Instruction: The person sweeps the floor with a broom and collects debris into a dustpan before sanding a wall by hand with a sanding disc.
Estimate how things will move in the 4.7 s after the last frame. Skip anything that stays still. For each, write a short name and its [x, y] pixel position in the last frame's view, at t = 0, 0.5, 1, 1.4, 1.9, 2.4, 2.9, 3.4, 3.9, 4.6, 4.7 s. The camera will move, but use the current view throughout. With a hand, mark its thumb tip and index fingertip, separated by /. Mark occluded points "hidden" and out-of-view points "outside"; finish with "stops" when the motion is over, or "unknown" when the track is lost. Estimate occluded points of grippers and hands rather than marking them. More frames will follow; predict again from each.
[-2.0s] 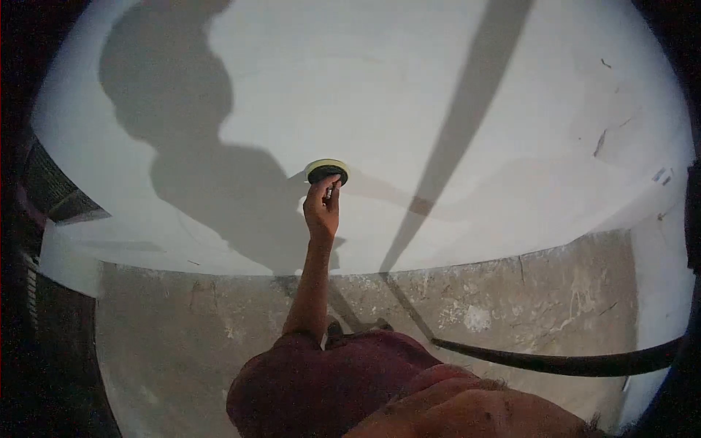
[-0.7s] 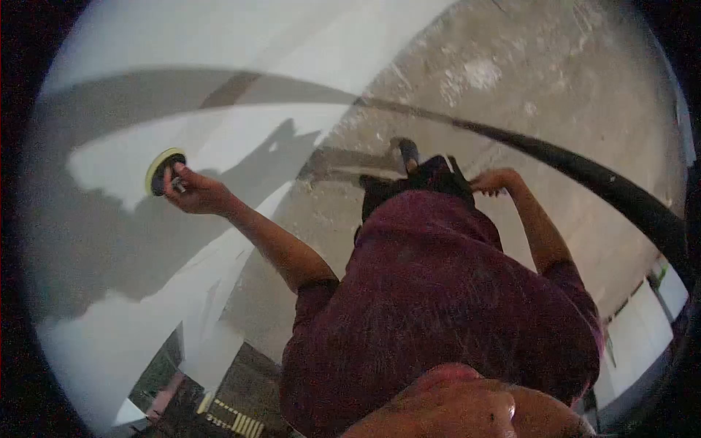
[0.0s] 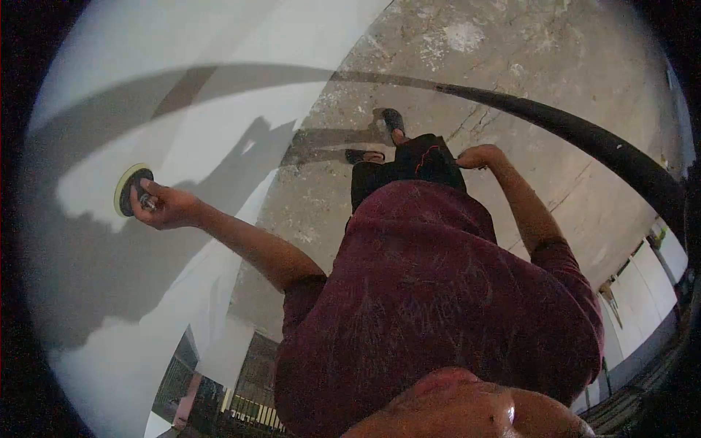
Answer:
yellow and black sanding disc: [134, 191] [137, 188] [219, 120] [291, 55] [399, 144] [438, 266] [453, 333] [456, 356] [457, 352] stops
left hand: [142, 181]/[138, 189] [148, 182]/[140, 185] [236, 126]/[224, 120] [302, 76]/[293, 61] [395, 164]/[401, 144] [426, 272]/[438, 263] [444, 335]/[450, 329] [449, 356]/[455, 353] [449, 353]/[455, 349] stops
right hand: [448, 165]/[463, 164] [436, 159]/[442, 154] [461, 164]/[455, 164] [434, 194]/[436, 179] [395, 259]/[404, 245] [392, 286]/[399, 271] [384, 308]/[390, 297] [382, 309]/[385, 297] [383, 311]/[388, 303] [384, 301]/[389, 295] [383, 295]/[386, 289]

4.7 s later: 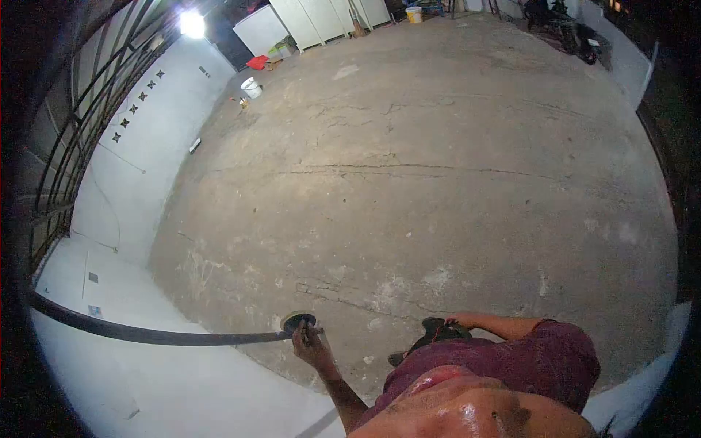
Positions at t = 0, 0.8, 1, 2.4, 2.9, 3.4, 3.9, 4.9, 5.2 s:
yellow and black sanding disc: [298, 323] [296, 330] [292, 333] [297, 337] [298, 333] [299, 335] [296, 331] [286, 312] [289, 310]
left hand: [310, 326]/[303, 322] [308, 333]/[301, 330] [304, 335]/[299, 332] [307, 341]/[301, 338] [308, 338]/[303, 336] [308, 338]/[303, 335] [305, 336]/[300, 333] [293, 319]/[289, 314] [296, 317]/[292, 313]
right hand: [450, 329]/[446, 326] [447, 326]/[449, 325] [448, 326]/[446, 322] [441, 320]/[439, 329] [433, 325]/[432, 331] [432, 325]/[432, 330] [429, 330]/[430, 335] [424, 358]/[432, 359] [424, 357]/[433, 358]

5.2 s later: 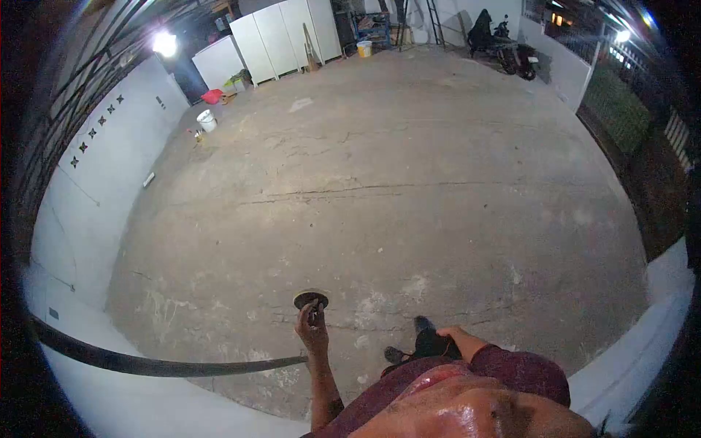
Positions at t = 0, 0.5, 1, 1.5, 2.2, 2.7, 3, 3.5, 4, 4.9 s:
yellow and black sanding disc: [311, 300] [312, 287] [370, 224] [404, 201] [396, 182] [454, 231] [457, 304] outside outside outside
left hand: [319, 307]/[314, 303] [321, 294]/[316, 289] [380, 237]/[374, 229] [418, 214]/[415, 199] [402, 199]/[403, 188] [442, 249]/[461, 237] [438, 312]/[457, 311] outside outside [547, 416]/[541, 421]
right hand: [437, 342]/[444, 343] [435, 323]/[443, 321] [400, 235]/[401, 244] [419, 209]/[419, 213] [406, 187]/[405, 190] [459, 245]/[449, 248] [454, 316]/[440, 311] outside outside outside

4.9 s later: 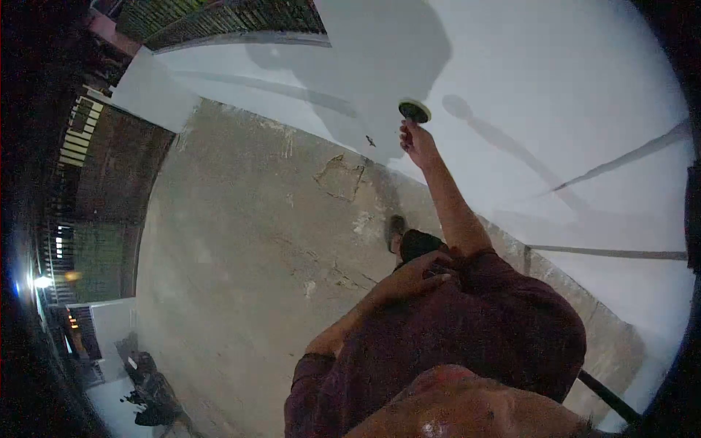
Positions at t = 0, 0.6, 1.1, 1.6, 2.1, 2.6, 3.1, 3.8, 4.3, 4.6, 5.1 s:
yellow and black sanding disc: [414, 112] [422, 61] [421, 63] [425, 75] [400, 71] [390, 84] [371, 77] [363, 76] [355, 63] [351, 62] [341, 54]
left hand: [446, 273]/[449, 257] [421, 214]/[431, 217] [391, 208]/[395, 217] [335, 170]/[339, 189] [297, 139]/[306, 160] [303, 141]/[309, 160] [321, 84]/[327, 80] [317, 71]/[321, 60] [312, 69]/[319, 60] [312, 70]/[318, 55] [311, 70]/[320, 61]
right hand: [409, 119]/[403, 125] [419, 68]/[412, 74] [421, 64]/[412, 73] [423, 76]/[418, 86] [396, 73]/[393, 81] [384, 85]/[382, 94] [367, 76]/[365, 88] [357, 74]/[359, 86] [349, 63]/[350, 76] [344, 62]/[346, 77] [336, 55]/[335, 68]

